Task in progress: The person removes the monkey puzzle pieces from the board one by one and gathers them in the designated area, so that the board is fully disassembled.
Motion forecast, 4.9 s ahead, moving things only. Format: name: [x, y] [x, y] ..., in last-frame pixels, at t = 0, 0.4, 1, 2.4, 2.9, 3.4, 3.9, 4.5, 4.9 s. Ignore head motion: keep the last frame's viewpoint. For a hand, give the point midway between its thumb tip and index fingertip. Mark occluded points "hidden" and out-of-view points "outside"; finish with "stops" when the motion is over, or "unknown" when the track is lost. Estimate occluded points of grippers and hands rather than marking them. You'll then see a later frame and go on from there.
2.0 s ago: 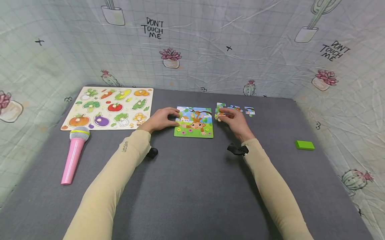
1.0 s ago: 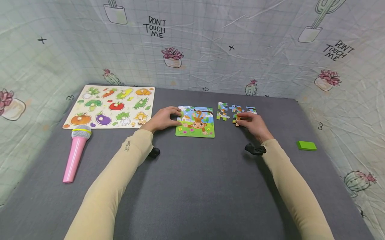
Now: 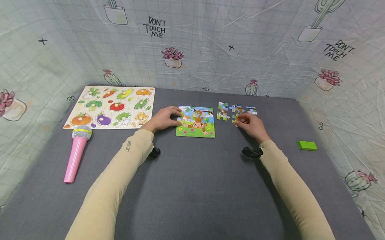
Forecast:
blue and green jigsaw edge piece: [208, 121] [208, 121] [208, 121] [207, 121] [207, 121] [207, 121] [207, 120] [214, 118] [223, 117]
right hand: [237, 120] [231, 116] [205, 117] [201, 122] [201, 124] [200, 123] [201, 121] [209, 117] [218, 118]

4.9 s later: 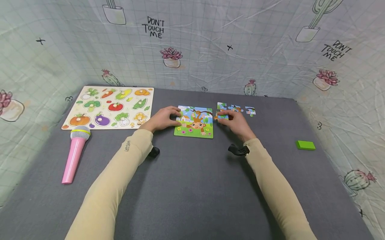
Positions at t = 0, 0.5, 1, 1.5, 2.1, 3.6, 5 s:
blue and green jigsaw edge piece: [222, 117] [247, 119] [255, 121] stops
right hand: [217, 118] [243, 118] [251, 121] [251, 122] [254, 123] [185, 123] [179, 128]

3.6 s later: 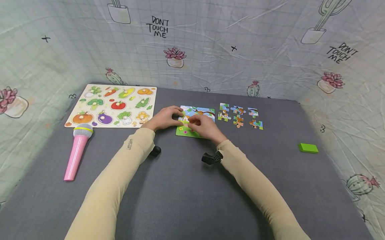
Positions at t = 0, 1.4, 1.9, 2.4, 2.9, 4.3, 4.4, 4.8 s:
green corner jigsaw piece with yellow flower: [182, 130] [182, 129] [182, 128] [184, 127] [186, 125] [223, 129] stops
right hand: [187, 123] [181, 128] [181, 129] [183, 127] [188, 123] [221, 128] stops

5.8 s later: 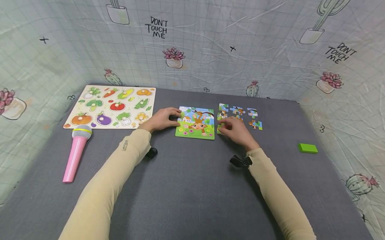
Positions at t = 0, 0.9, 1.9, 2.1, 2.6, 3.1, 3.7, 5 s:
green jigsaw edge piece with pink flower: [195, 133] [195, 133] [194, 132] [194, 132] [195, 132] [196, 131] [198, 130] [233, 134]
right hand: [216, 126] [196, 127] [193, 130] [193, 129] [193, 132] [193, 131] [195, 130] [227, 133]

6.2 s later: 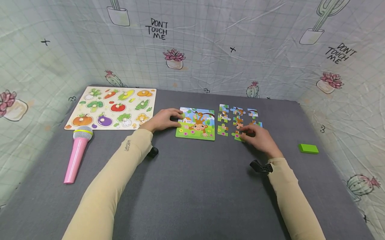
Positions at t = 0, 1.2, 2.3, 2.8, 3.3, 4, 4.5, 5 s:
green grass corner jigsaw piece: [209, 135] [209, 135] [208, 134] [208, 133] [208, 133] [206, 130] [222, 130] [248, 131]
right hand: [239, 135] [238, 134] [202, 133] [201, 132] [201, 133] [201, 130] [218, 129] [243, 131]

